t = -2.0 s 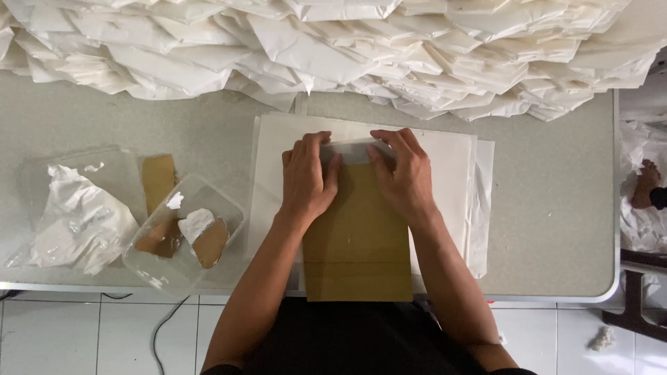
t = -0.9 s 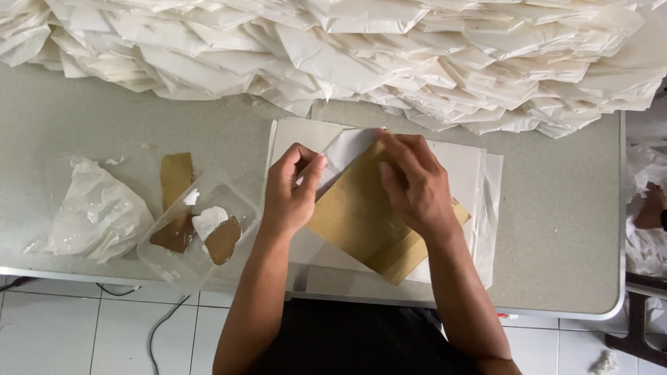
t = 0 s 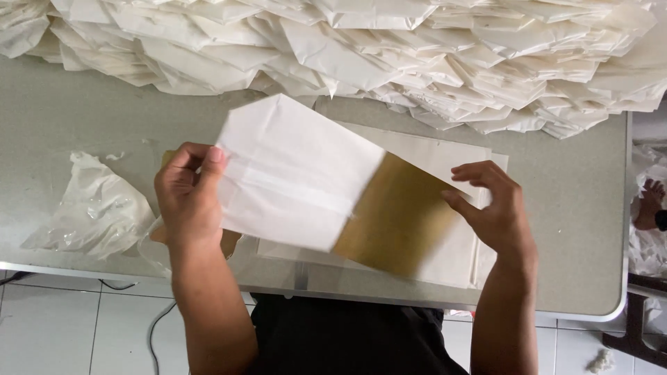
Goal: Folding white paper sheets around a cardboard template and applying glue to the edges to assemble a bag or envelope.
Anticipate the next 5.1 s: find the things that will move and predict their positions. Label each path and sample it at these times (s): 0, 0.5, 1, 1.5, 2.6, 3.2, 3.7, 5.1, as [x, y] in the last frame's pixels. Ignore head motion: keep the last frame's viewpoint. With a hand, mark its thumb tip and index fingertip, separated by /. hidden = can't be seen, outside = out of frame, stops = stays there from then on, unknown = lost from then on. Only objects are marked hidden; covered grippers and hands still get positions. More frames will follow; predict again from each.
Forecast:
brown cardboard template: [391, 214] [395, 238] [418, 228] [392, 227] [383, 232] [383, 236] [383, 234] [405, 240]
folded white paper bag: [294, 175] [308, 187] [336, 176] [334, 143] [329, 147] [330, 153] [331, 153] [335, 172]
left hand: [216, 149]/[221, 158] [223, 150]/[229, 165] [262, 147]/[269, 152] [314, 173]/[299, 154] [318, 165]/[298, 148] [313, 169]/[297, 154] [312, 169]/[296, 153] [278, 138]/[275, 144]
right hand: [444, 194]/[454, 178] [398, 200]/[410, 169] [421, 188]/[429, 161] [404, 182]/[417, 174] [387, 182]/[411, 173] [384, 189]/[405, 159] [388, 188]/[410, 160] [405, 195]/[415, 164]

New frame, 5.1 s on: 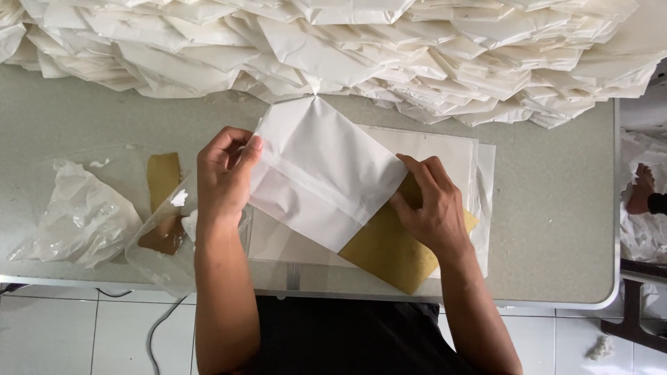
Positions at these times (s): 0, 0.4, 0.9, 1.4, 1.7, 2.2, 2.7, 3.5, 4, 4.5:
brown cardboard template: [388, 237] [390, 223] [378, 216] [403, 258] stops
folded white paper bag: [321, 172] [280, 171] [229, 148] [344, 182] [348, 185] [347, 188] [344, 187] [333, 183] [356, 224] [343, 232]
left hand: [261, 140]/[258, 146] [201, 140]/[202, 149] [159, 169]/[154, 167] [267, 172]/[259, 170] [275, 172]/[267, 170] [273, 175]/[263, 174] [271, 176]/[260, 175] [265, 175]/[252, 174] [355, 210]/[346, 202] [338, 193]/[336, 199]
right hand: [393, 192]/[401, 161] [417, 192]/[427, 177] [417, 183]/[419, 182] [420, 183]/[410, 175] [401, 186]/[403, 178] [419, 177]/[413, 189] [381, 203]/[394, 178] [456, 194]/[441, 202] [377, 195]/[384, 178] [387, 193]/[377, 200]

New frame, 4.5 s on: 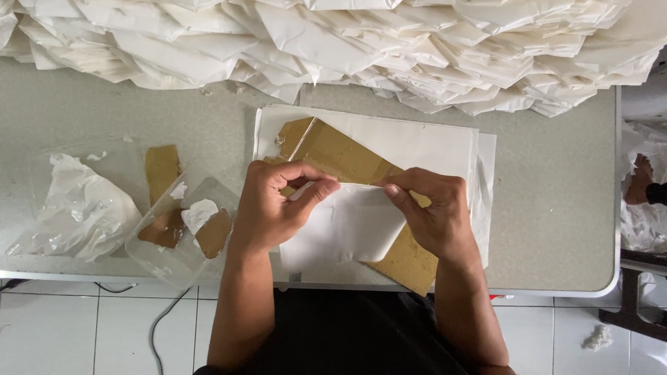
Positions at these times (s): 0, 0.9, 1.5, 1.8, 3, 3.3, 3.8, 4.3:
folded white paper bag: [344, 221] [363, 211] [367, 214] [358, 206] [350, 141] [364, 149] [364, 173] [365, 169]
left hand: [338, 181]/[336, 187] [335, 174]/[323, 181] [328, 172]/[326, 172] [311, 167]/[311, 160] [274, 156]/[261, 137] [294, 170]/[280, 138] [306, 171]/[300, 164] [303, 181]/[293, 170]
right hand: [388, 181]/[378, 188] [420, 157]/[412, 176] [430, 152]/[421, 167] [454, 148]/[422, 165] [423, 163]/[425, 153] [437, 157]/[434, 154] [434, 161]/[436, 147] [403, 191]/[415, 166]

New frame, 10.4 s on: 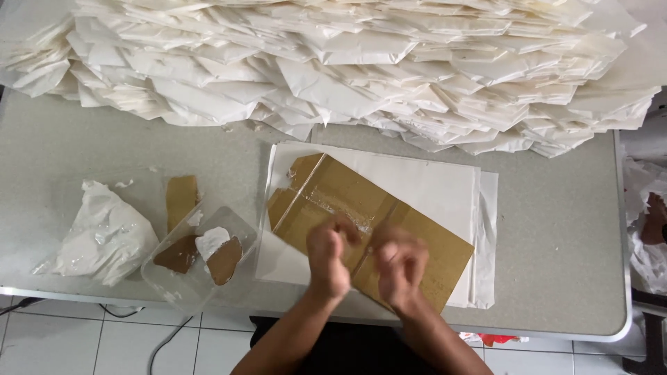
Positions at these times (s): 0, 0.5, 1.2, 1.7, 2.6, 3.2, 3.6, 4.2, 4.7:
brown cardboard template: [371, 237] [371, 237] [374, 237] [376, 236] [384, 225] [422, 171] [473, 178] [373, 186] [371, 184]
left hand: [349, 237]/[364, 248] [340, 308]/[394, 290] [292, 211]/[290, 222] [315, 191]/[290, 169] [272, 201]/[236, 198] [335, 236]/[321, 211] [307, 226]/[307, 228] [306, 224]/[314, 215] [337, 166]/[319, 152]
right hand: [385, 253]/[373, 270] [358, 346]/[352, 338] [376, 231]/[398, 191] [383, 223]/[405, 196] [489, 246]/[509, 226] [474, 210]/[486, 200] [528, 184]/[535, 170] [425, 169]/[422, 167] [410, 166]/[421, 163]

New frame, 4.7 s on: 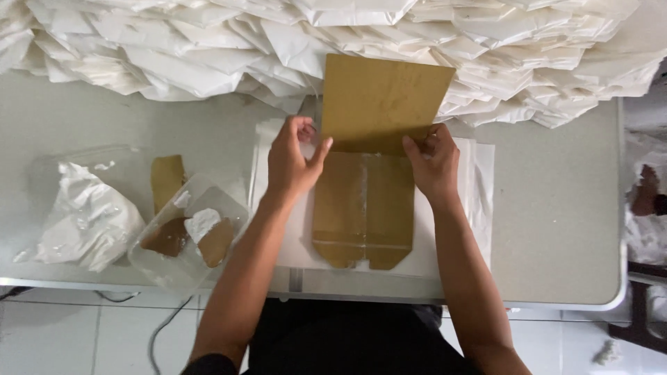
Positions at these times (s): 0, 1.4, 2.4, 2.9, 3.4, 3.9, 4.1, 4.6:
flat white paper sheet: [363, 208] [363, 208] [369, 197] [370, 195] [379, 203] [381, 199] [384, 193] [375, 192]
left hand: [331, 143]/[311, 129] [330, 141]/[310, 132] [338, 134]/[321, 138] [331, 131]/[323, 143] [336, 132]/[318, 145] [342, 136]/[318, 146] [341, 134]/[321, 145] [325, 129]/[322, 136]
right hand: [406, 142]/[418, 139] [403, 142]/[416, 141] [425, 147]/[426, 132] [420, 150]/[427, 143] [422, 152]/[423, 149] [430, 150]/[427, 141] [434, 147]/[427, 136] [435, 150]/[433, 137]

